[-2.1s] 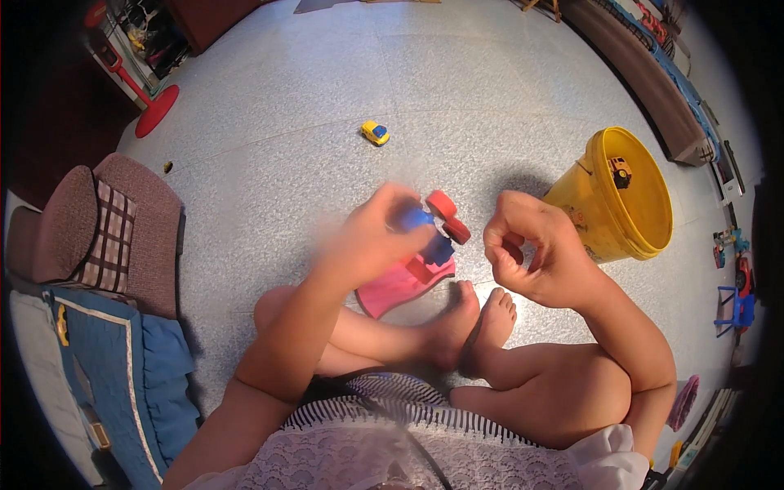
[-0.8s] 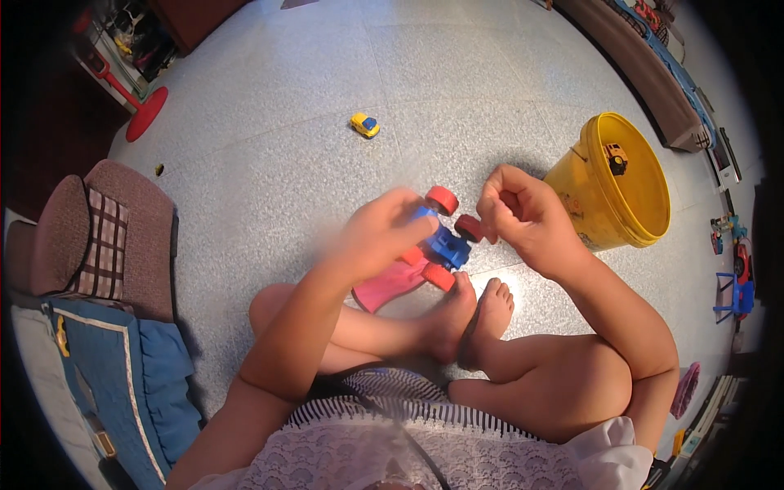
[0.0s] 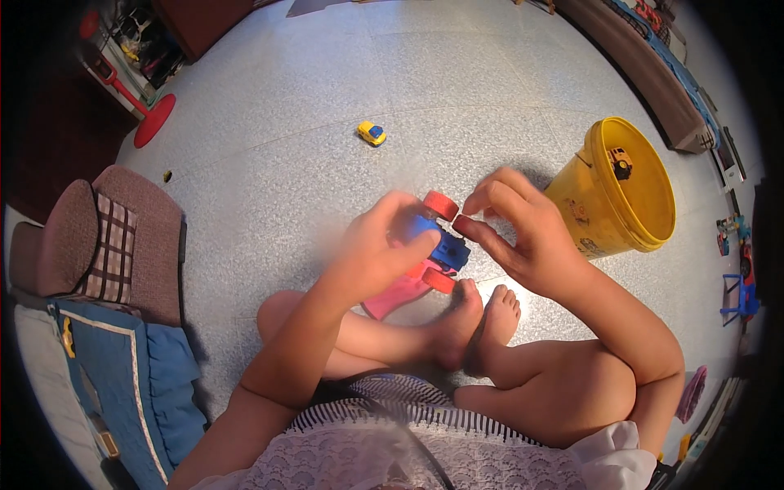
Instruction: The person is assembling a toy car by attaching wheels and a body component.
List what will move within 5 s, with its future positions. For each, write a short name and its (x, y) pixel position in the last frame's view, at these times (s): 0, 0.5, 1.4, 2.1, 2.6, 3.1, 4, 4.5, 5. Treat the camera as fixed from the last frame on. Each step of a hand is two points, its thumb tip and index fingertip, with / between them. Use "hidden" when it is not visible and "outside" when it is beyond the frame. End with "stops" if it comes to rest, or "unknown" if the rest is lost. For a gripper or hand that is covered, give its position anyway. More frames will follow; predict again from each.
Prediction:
blue toy car with red wheels: (439, 243) (441, 252) (449, 252) (444, 237) (446, 239) (450, 252) (449, 274) (424, 234) (427, 229)
left hand: (434, 237)/(422, 213) (444, 256)/(432, 229) (442, 234)/(444, 216) (431, 228)/(419, 201) (437, 233)/(422, 200) (439, 244)/(436, 215) (444, 264)/(435, 237) (428, 247)/(414, 209) (426, 245)/(422, 205)
right hand: (475, 228)/(473, 215) (465, 239)/(455, 227) (485, 236)/(484, 225) (475, 225)/(475, 205) (470, 226)/(468, 214) (473, 229)/(469, 234) (488, 226)/(490, 222) (491, 249)/(487, 239) (471, 261)/(464, 254)

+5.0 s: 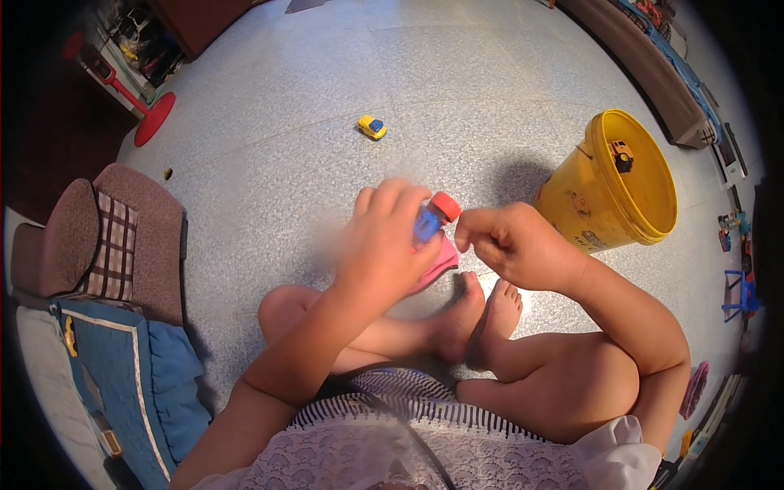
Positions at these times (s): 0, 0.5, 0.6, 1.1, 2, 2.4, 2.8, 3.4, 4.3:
blue toy car with red wheels: (429, 220) (430, 227) (431, 227) (438, 229) (445, 252) (433, 244) (445, 243) (453, 250) (441, 225)
left hand: (428, 237)/(423, 196) (434, 240)/(426, 197) (436, 242)/(425, 200) (440, 244)/(430, 200) (439, 234)/(452, 218) (422, 230)/(423, 210) (436, 236)/(427, 211) (444, 234)/(453, 209) (448, 245)/(430, 183)
right hand: (473, 252)/(466, 246) (464, 233)/(455, 219) (461, 233)/(455, 218) (465, 232)/(464, 217) (471, 223)/(472, 215) (480, 218)/(480, 207) (467, 229)/(463, 216) (473, 231)/(479, 218) (474, 205)/(463, 181)

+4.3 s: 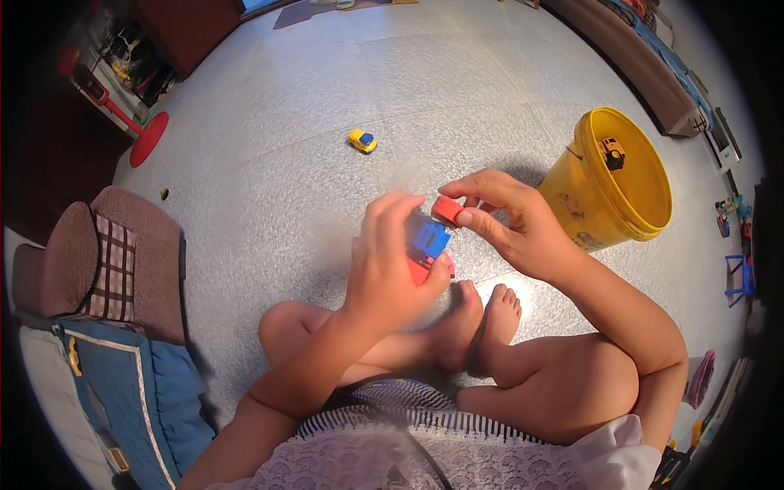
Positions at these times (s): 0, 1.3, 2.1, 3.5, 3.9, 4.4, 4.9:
blue toy car with red wheels: (430, 238) (442, 254) (436, 270) (441, 276) (437, 260) (443, 243) (437, 244)
left hand: (438, 257)/(416, 197) (433, 234)/(431, 226) (424, 242)/(422, 235) (436, 253)/(434, 243) (427, 232)/(418, 229) (441, 250)/(427, 205) (442, 245)/(430, 204)
right hand: (461, 217)/(449, 193) (451, 209)/(451, 230) (438, 213)/(444, 244) (447, 220)/(455, 253) (440, 260)/(443, 245) (452, 232)/(449, 228) (461, 231)/(456, 224)

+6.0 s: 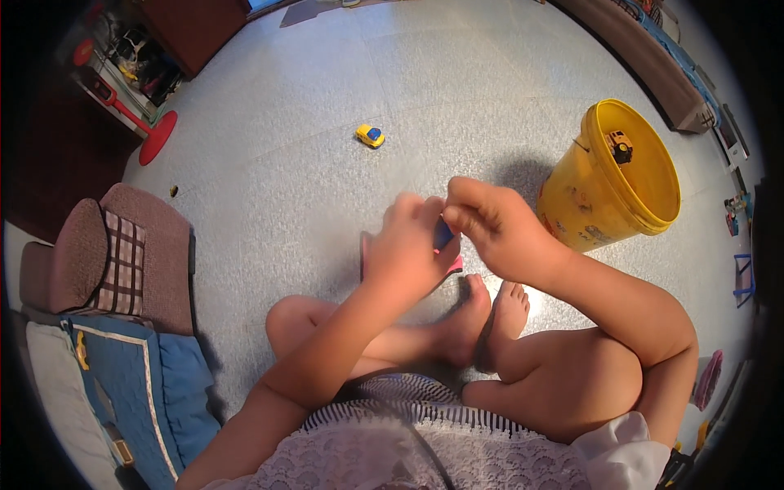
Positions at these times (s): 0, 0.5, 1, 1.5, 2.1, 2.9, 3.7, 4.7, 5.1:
blue toy car with red wheels: (442, 234) (449, 251) (429, 275) (421, 303) (426, 279) (439, 249) (442, 244) (437, 238) (432, 237)
left hand: (452, 238)/(440, 212) (455, 263)/(457, 230) (430, 257)/(429, 221) (420, 318)/(409, 278) (423, 300)/(417, 245) (407, 269)/(417, 231) (419, 230)/(436, 214) (423, 224)/(443, 210) (419, 223)/(431, 204)
right hand: (453, 216)/(454, 222) (468, 190)/(476, 207) (514, 161)/(512, 184) (487, 200)/(486, 218) (478, 263)/(457, 239) (448, 260)/(442, 219) (450, 232)/(440, 206) (445, 243)/(437, 206) (447, 239)/(437, 202)

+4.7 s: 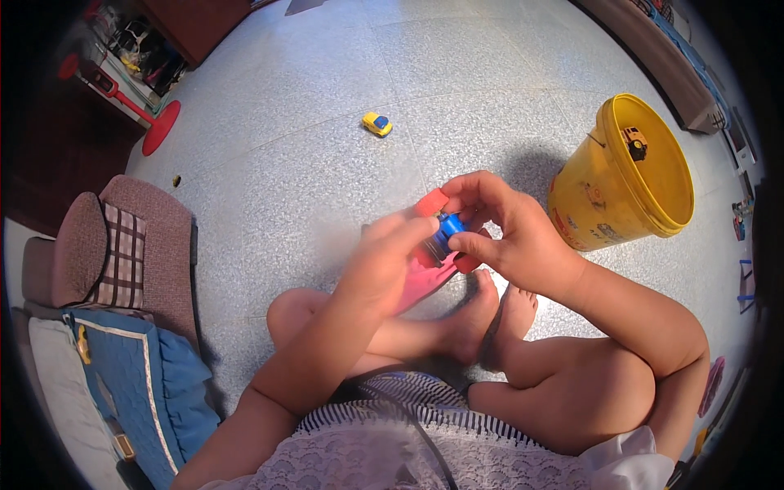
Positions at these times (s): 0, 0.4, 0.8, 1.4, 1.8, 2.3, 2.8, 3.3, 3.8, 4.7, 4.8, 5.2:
blue toy car with red wheels: (445, 233) (439, 232) (454, 262) (463, 247) (468, 245) (442, 234) (442, 239) (449, 243) (446, 241) (444, 228) (441, 228) (436, 231)
left hand: (431, 217)/(451, 203) (425, 217)/(439, 196) (446, 249)/(454, 230) (450, 231)/(443, 216) (466, 264)/(460, 207) (427, 237)/(422, 188) (429, 250)/(424, 192) (447, 257)/(430, 194) (455, 261)/(429, 193) (451, 244)/(425, 179) (451, 244)/(420, 182) (451, 248)/(417, 185)
right hand: (453, 239)/(445, 199) (455, 234)/(445, 195) (456, 232)/(443, 219) (467, 209)/(462, 203) (470, 201)/(469, 208) (470, 221)/(465, 214) (475, 226)/(477, 222) (465, 227)/(471, 226) (477, 220)/(482, 227) (468, 210)/(474, 220) (473, 207)/(477, 218) (467, 210)/(466, 214)

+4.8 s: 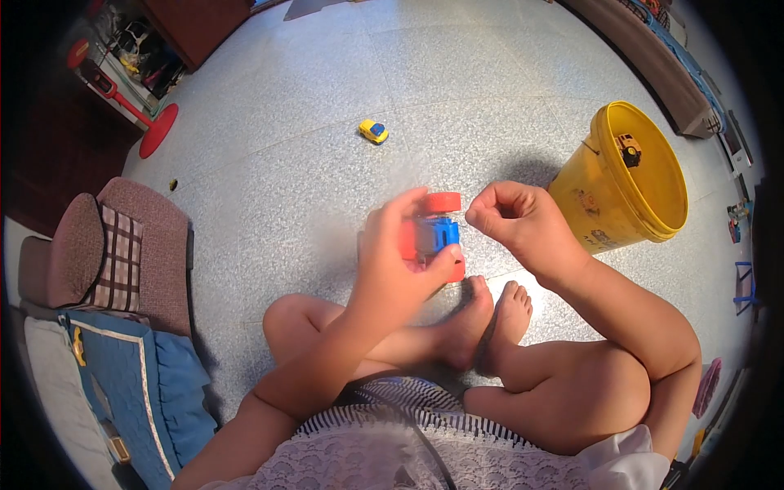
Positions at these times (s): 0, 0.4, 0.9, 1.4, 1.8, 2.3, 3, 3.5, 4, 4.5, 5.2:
blue toy car with red wheels: (437, 235) (433, 238) (435, 244) (432, 244) (425, 245) (424, 266) (420, 261) (437, 290) (425, 299) (413, 297) (405, 293)
left hand: (447, 251)/(418, 190) (447, 254)/(415, 193) (427, 256)/(417, 198) (407, 241)/(418, 198) (385, 225)/(410, 195) (412, 244)/(429, 212) (405, 233)/(422, 224) (434, 276)/(435, 251) (419, 279)/(433, 259) (393, 242)/(438, 243) (415, 239)/(444, 255)
right hand: (469, 215)/(473, 225) (463, 218)/(462, 222) (465, 219)/(475, 225) (472, 229)/(475, 227) (476, 216)/(482, 212) (466, 243)/(466, 249) (473, 248)/(473, 249) (465, 232)/(462, 234) (471, 250)/(446, 237) (454, 249)/(445, 245) (442, 252)/(427, 243)

